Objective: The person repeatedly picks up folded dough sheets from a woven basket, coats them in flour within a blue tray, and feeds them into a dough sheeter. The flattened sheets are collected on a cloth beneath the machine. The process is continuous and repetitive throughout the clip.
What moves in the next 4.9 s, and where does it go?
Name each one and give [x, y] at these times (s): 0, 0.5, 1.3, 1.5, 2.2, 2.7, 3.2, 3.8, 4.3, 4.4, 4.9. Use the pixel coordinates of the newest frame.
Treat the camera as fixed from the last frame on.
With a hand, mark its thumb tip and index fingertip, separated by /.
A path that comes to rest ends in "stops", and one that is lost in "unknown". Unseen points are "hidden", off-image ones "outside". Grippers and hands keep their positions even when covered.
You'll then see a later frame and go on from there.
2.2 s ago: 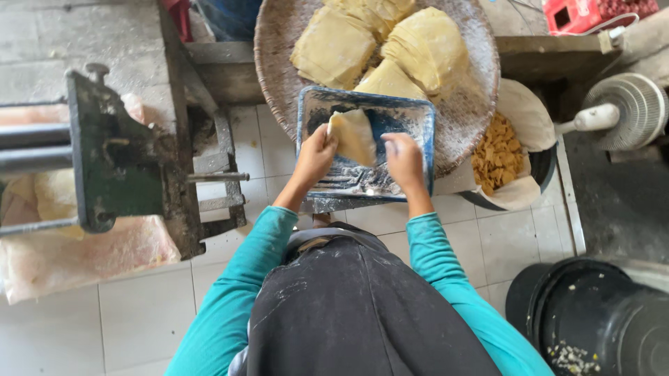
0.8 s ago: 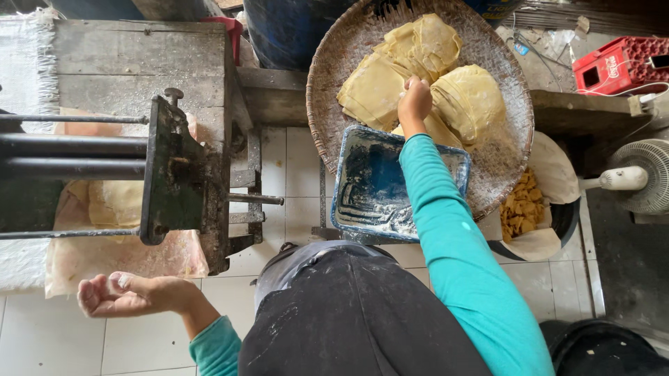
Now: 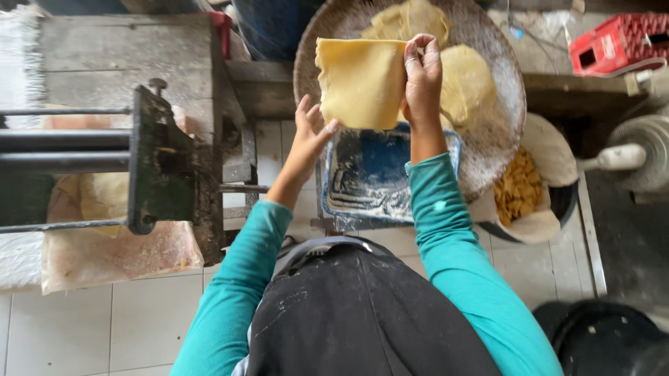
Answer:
yellow dough sheet: [362, 82] [390, 169] [384, 159] [381, 153] [387, 151] [385, 157] [383, 154] [297, 174] [119, 282] [91, 249] [96, 189]
left hand: [335, 122]/[308, 96] [377, 172]/[368, 166] [356, 162]/[357, 144] [359, 162]/[356, 144] [365, 141]/[375, 150] [361, 165]/[360, 146] [360, 162]/[358, 143] [284, 181]/[290, 162] [108, 291]/[93, 279] [83, 262]/[66, 252] [127, 250]/[96, 267]
right hand: [411, 50]/[412, 54] [442, 197]/[441, 193] [388, 197]/[369, 171] [401, 179]/[412, 154] [389, 160]/[387, 143] [401, 210]/[394, 207] [389, 184]/[395, 155] [425, 112]/[425, 106] [367, 67]/[376, 61] [367, 67]/[376, 61] [363, 65]/[370, 49]

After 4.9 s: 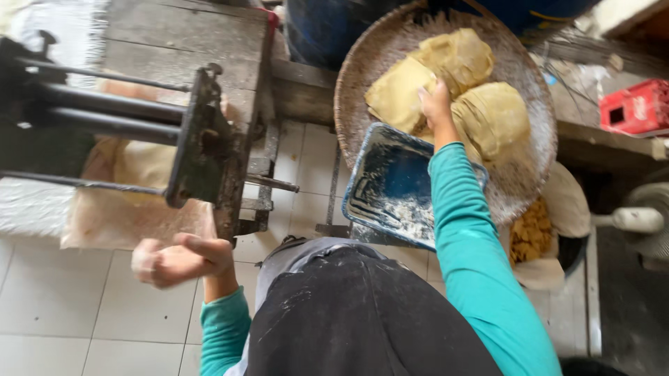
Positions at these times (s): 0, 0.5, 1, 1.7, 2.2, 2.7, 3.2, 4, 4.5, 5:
yellow dough sheet: [401, 93] [483, 168] [404, 188] [403, 181] [397, 162] [395, 167] [405, 152] [403, 168] [387, 168] [408, 172]
left hand: [181, 232]/[153, 244] [365, 188]/[358, 169] [396, 187]/[396, 160] [404, 157]/[412, 149] [378, 185]/[381, 163] [386, 194]/[388, 166] [409, 147]/[418, 146] [398, 168]/[401, 140] [382, 191]/[372, 153] [391, 176]/[383, 159]
right hand: [419, 86]/[428, 72] [494, 147]/[498, 141] [456, 222]/[459, 219] [430, 219]/[433, 215] [388, 170]/[400, 145] [421, 181]/[432, 175] [412, 178]/[407, 171] [385, 213]/[379, 211] [384, 187]/[389, 161] [395, 209]/[404, 178]

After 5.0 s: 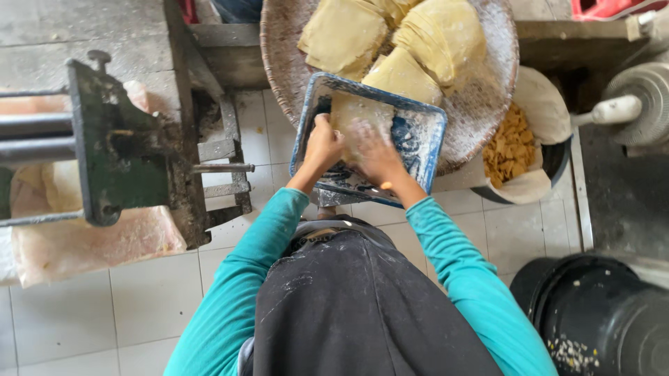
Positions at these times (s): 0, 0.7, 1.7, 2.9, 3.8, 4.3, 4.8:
blue plastic flour tray: [368, 140] [368, 140] [368, 140] [358, 149] stops
yellow dough sheet: [362, 123] [274, 148] [45, 194] stops
yellow dough sheet: [342, 34] [342, 34] [309, 20] [354, 140] [341, 142] stops
left hand: [338, 132]/[326, 116] [237, 155]/[265, 143] outside [292, 102]/[292, 92] stops
right hand: [348, 166]/[349, 131] [292, 179]/[285, 157] [337, 25]/[343, 10] [313, 97]/[315, 88] [319, 155]/[325, 122] [358, 137]/[381, 127] [363, 133]/[377, 129]

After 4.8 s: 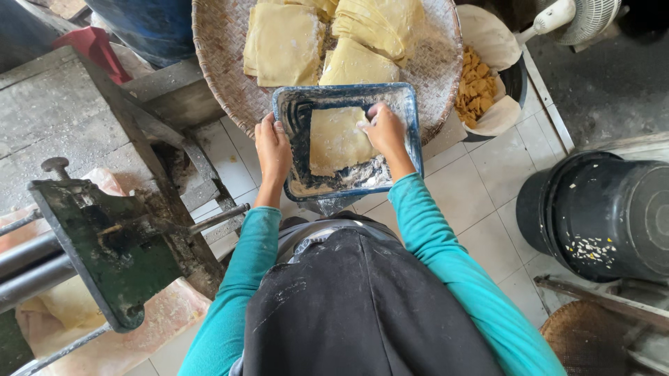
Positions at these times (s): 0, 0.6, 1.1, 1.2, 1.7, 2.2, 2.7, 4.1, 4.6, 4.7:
blue plastic flour tray: [348, 141] [340, 137] [340, 137] [340, 137] [340, 137] [340, 137] [340, 137] [319, 126] [297, 112] [295, 115]
yellow dough sheet: [340, 139] [341, 114] [303, 133] [288, 135] outside [43, 299] [54, 301] stops
yellow dough sheet: [284, 45] [284, 45] [284, 45] [284, 45] [284, 45] [284, 45] [269, 45] [258, 66] [266, 75] [274, 79]
left hand: [276, 122]/[273, 114] [331, 143]/[305, 107] [290, 134]/[295, 120] [280, 145]/[280, 125] outside [56, 319]/[42, 311] outside [249, 71]/[249, 45] [256, 74]/[259, 48] [267, 77]/[269, 52]
right hand: [355, 126]/[367, 117] [335, 112]/[337, 113] [330, 127]/[330, 106] [334, 121]/[335, 103] [318, 112]/[312, 107] [324, 25]/[319, 23] [287, 18]/[303, 14] [395, 137]/[391, 127] [379, 123]/[372, 111] [379, 126]/[372, 116]

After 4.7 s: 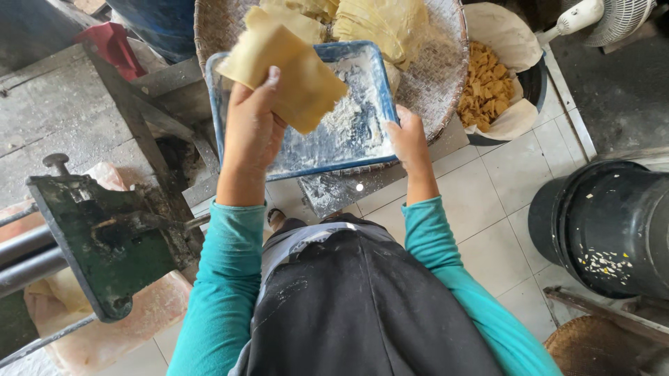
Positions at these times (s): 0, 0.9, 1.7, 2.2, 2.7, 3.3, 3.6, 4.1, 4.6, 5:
blue plastic flour tray: [305, 111] [327, 129] stops
yellow dough sheet: [282, 73] [329, 124] [289, 107] [308, 109] [278, 123] outside [51, 330] [70, 288] stops
left hand: [273, 71]/[276, 45] [311, 124]/[288, 95] [272, 96]/[295, 85] [297, 95]/[321, 86] [230, 130]/[257, 111] outside [60, 349]/[57, 330] [18, 358]/[1, 363] [115, 209]/[93, 194] [211, 148]/[208, 132]
right hand: [388, 123]/[381, 112] [358, 127]/[374, 121] [350, 123]/[347, 116] [341, 87]/[347, 73] [307, 81]/[287, 85] [223, 131]/[209, 143] [273, 65]/[261, 70] [296, 42]/[302, 26] [296, 33]/[300, 26] [292, 34]/[296, 21]

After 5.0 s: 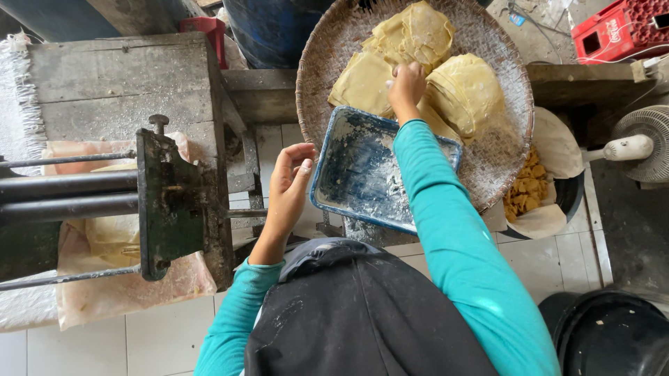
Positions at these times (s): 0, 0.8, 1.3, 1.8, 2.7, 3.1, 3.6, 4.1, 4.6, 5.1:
yellow dough sheet: [365, 82] [365, 86] [471, 142] [405, 180] [443, 185] [414, 183] [381, 174] [124, 359] [73, 273] [90, 243]
left hand: [309, 163]/[311, 149] [334, 161]/[337, 151] [367, 164]/[375, 158] [393, 184]/[380, 165] [424, 187]/[431, 174] [401, 189]/[397, 177] [379, 179]/[383, 166] outside/[83, 338] [76, 283]/[76, 275] outside
right hand: [387, 83]/[395, 74] [386, 74]/[389, 70] [482, 123]/[473, 123] [416, 187]/[430, 179] [457, 178]/[458, 176] [429, 190]/[435, 177] [440, 174]/[438, 167] [377, 93]/[386, 87] [380, 97]/[386, 93] [383, 95]/[393, 89]

